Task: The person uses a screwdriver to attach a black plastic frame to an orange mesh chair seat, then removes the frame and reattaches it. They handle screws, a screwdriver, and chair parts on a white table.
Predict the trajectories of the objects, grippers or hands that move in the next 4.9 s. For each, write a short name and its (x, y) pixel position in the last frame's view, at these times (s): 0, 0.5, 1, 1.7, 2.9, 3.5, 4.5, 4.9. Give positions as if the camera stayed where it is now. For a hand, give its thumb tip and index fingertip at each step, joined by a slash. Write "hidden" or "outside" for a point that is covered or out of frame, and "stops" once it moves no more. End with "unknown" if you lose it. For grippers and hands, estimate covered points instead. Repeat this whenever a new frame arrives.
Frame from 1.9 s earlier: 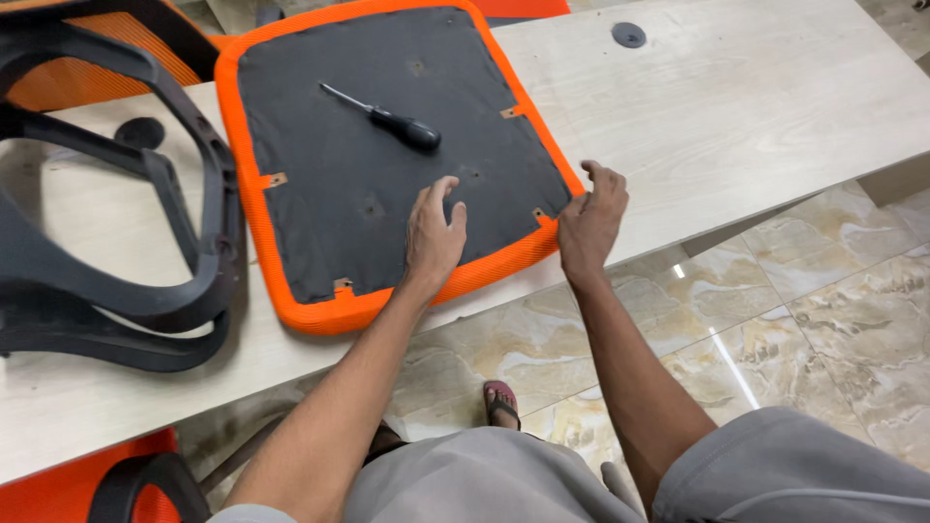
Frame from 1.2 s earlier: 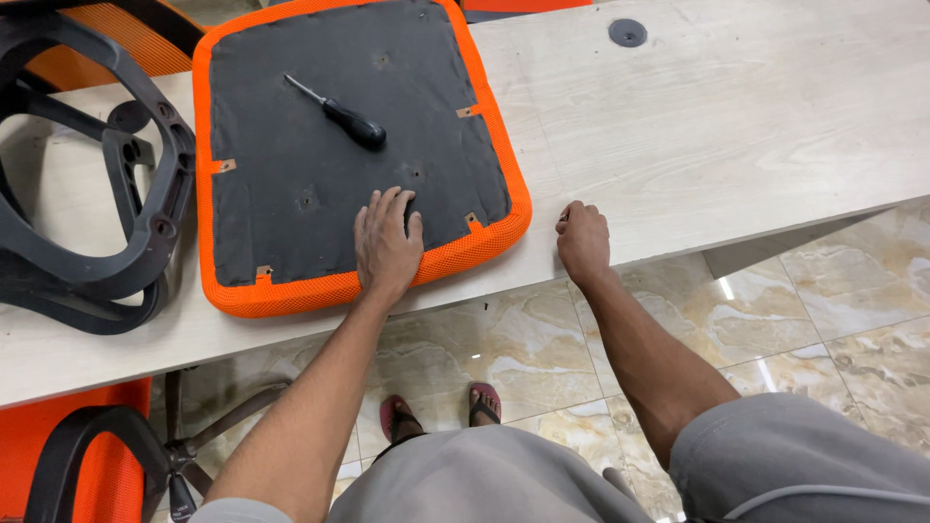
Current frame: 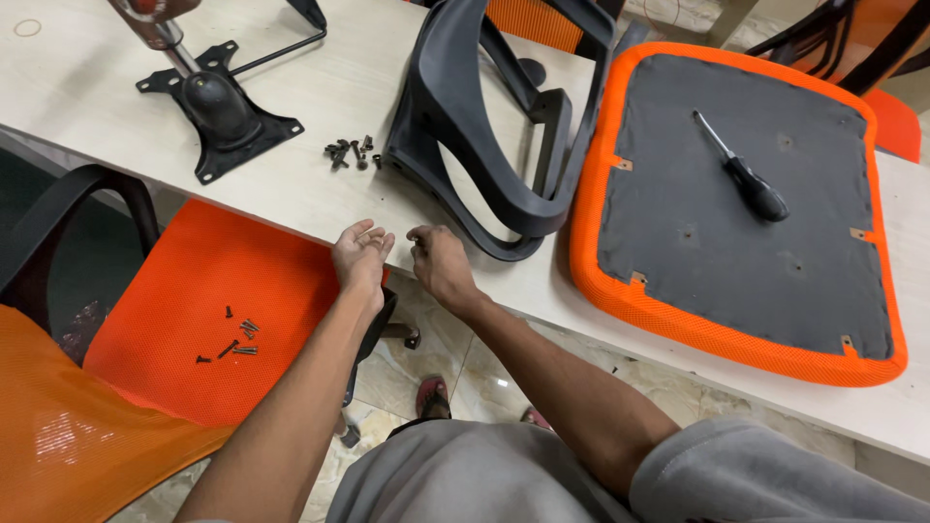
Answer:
orange mesh chair seat: (741, 211) (741, 211) (741, 211) (741, 211) (741, 211) (722, 187) (768, 190) (874, 223)
black-handled screwdriver: (743, 173) (743, 173) (743, 173) (697, 109) (315, 197) (328, 170) (328, 170) hidden
small metal washer: hidden (362, 227) (391, 189) (391, 189) (391, 189) (391, 189) (391, 189) hidden
left hand: (382, 235)/(374, 221) (348, 230)/(351, 216) (415, 166)/(415, 160) (623, 127)/(616, 126) (357, 202)/(309, 210) (568, 228)/(543, 231) (659, 228)/(610, 230) (775, 272)/(719, 276)
right hand: (416, 246)/(412, 234) (389, 227)/(385, 216) (460, 218)/(449, 204) (673, 157)/(680, 154) (545, 262)/(535, 239) (804, 298)/(870, 314) (892, 285)/(883, 292) outside

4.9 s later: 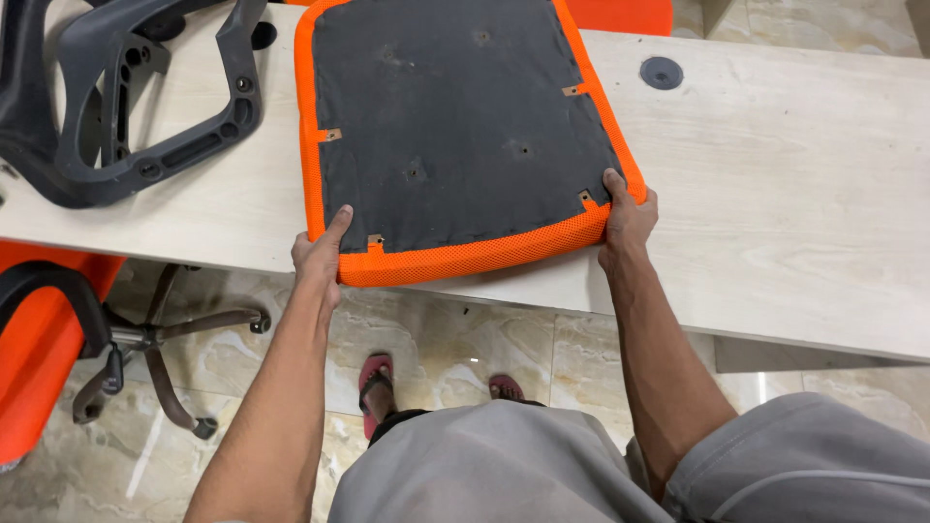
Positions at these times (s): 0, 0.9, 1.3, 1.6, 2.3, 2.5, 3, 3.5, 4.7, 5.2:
orange mesh chair seat: (459, 128) (541, 173) (615, 214) (731, 215) (820, 211) (828, 218) (845, 210) (843, 208) (839, 202) (835, 204)
left hand: (348, 208)/(331, 222) (469, 287)/(440, 296) (576, 346)/(538, 359) (730, 363)/(672, 372) (892, 372)/(812, 384) (916, 382)/(834, 397) (922, 367)/(852, 384) (910, 349)/(854, 365) outside/(879, 368) outside/(885, 374)
right hand: (609, 175)/(627, 179) (717, 215)/(723, 218) (823, 234)/(823, 230) outside outside outside outside outside outside outside

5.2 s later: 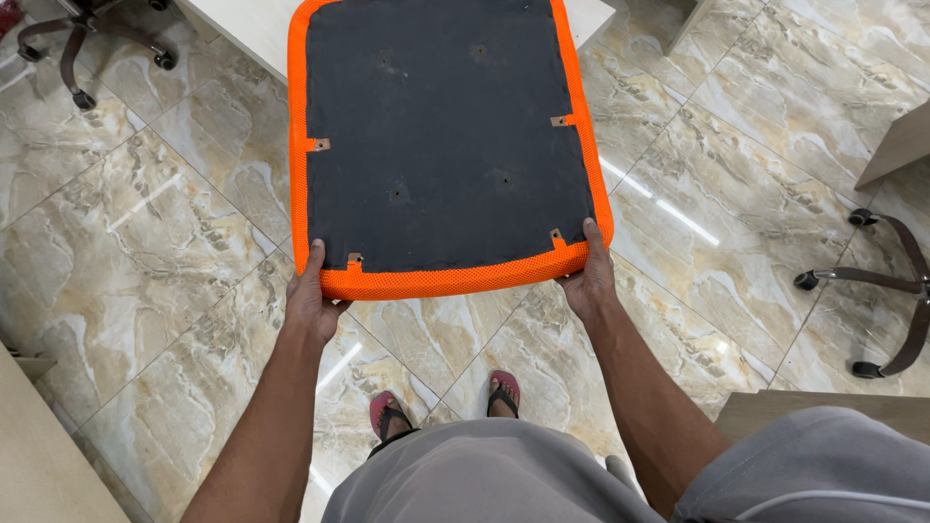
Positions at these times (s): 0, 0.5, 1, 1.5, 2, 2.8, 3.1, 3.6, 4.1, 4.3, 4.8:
orange mesh chair seat: (443, 138) (446, 128) (444, 131) (440, 136) (418, 79) stops
left hand: (320, 244)/(323, 254) (319, 226)/(322, 234) (319, 232)/(318, 237) (313, 245)/(311, 250) (187, 211)/(182, 212) outside outside outside outside outside outside
right hand: (587, 221)/(579, 228) (584, 213)/(584, 214) (584, 217)/(585, 217) (580, 227)/(576, 231) (313, 162)/(308, 150) outside outside outside outside outside outside

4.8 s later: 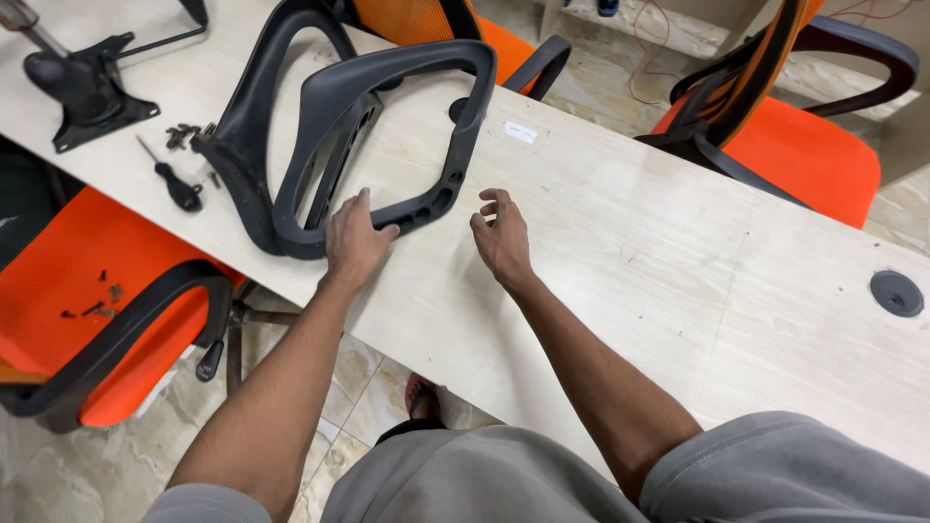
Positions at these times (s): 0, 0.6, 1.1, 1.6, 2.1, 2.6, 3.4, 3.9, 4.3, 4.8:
black plastic armrest frame: (385, 145) (417, 165) (385, 133) (302, 173) (368, 291) (461, 379) (517, 405) (598, 415) (649, 413) (708, 382)
left hand: (396, 228)/(362, 186) (430, 257)/(399, 246) (438, 239)/(392, 237) (522, 273)/(484, 313) (753, 428)/(727, 463) outside outside outside outside outside
right hand: (477, 216)/(485, 195) (478, 231)/(487, 216) (471, 232)/(478, 215) (530, 299)/(521, 274) (671, 468)/(648, 461) outside outside outside outside outside

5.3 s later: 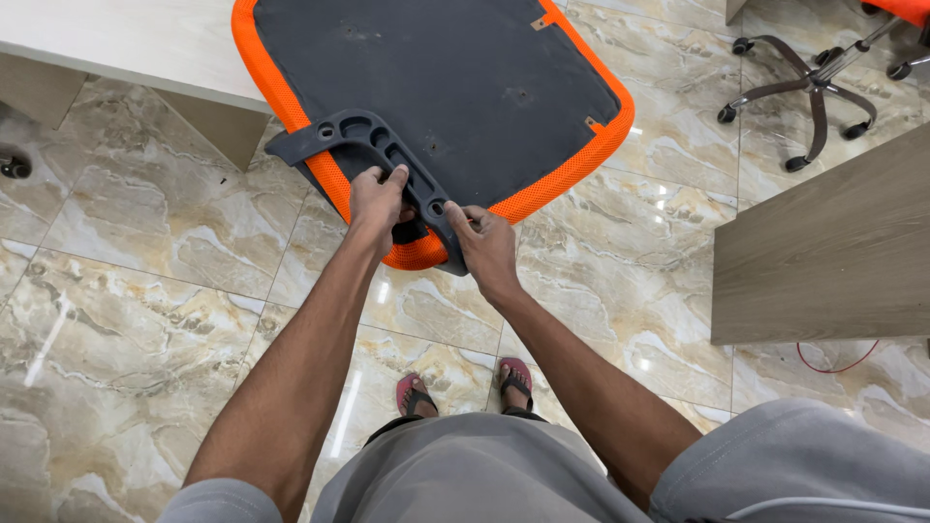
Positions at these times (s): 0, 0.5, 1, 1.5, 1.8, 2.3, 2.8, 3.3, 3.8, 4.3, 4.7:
orange mesh chair seat: (429, 90) (429, 90) (452, 107) (448, 108) (440, 106) (392, 97) (386, 106) stops
black plastic armrest frame: (372, 182) (391, 183) (391, 184) (378, 189) (373, 184) (336, 172) (340, 187) (364, 193) (350, 193) stops
left hand: (401, 167)/(408, 180) (400, 177)/(381, 171) (412, 217)/(387, 224) (416, 216)/(384, 222) (413, 216)/(373, 217) (362, 202)/(350, 208) (241, 135)/(289, 153) (298, 138)/(327, 151) stops
right hand: (447, 209)/(448, 230) (456, 247)/(477, 202) (452, 263)/(470, 215) (449, 255)/(470, 213) (449, 251)/(472, 212) (410, 241)/(439, 211) (392, 248)/(455, 223) (453, 220)/(541, 218) (438, 224)/(526, 222) (431, 249)/(512, 230) (420, 255)/(447, 233)

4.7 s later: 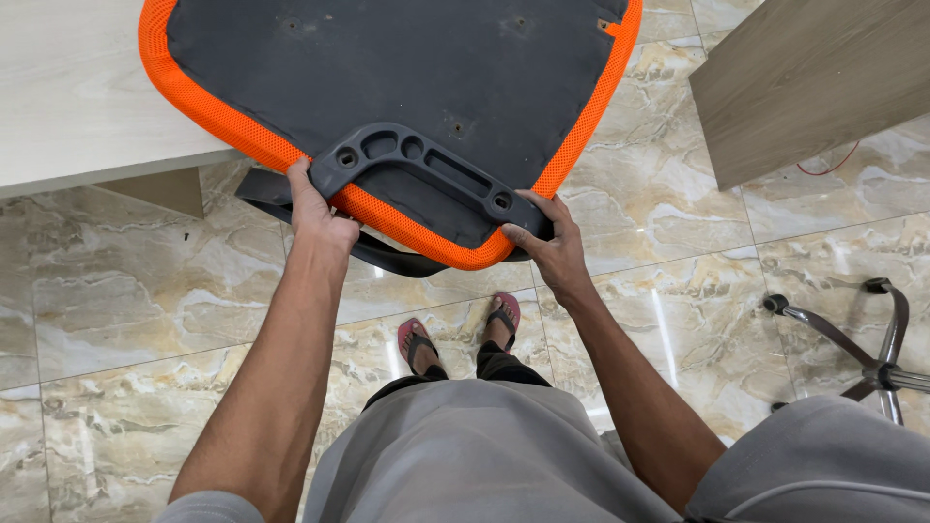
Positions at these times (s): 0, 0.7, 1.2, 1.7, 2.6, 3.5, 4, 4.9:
left hand: (299, 153)/(326, 161) (296, 152)/(327, 166) (296, 156)/(328, 168) (293, 156)/(330, 165) (335, 149)/(352, 159) (355, 160)/(348, 160) (312, 177)/(330, 171) (309, 175)/(317, 171)

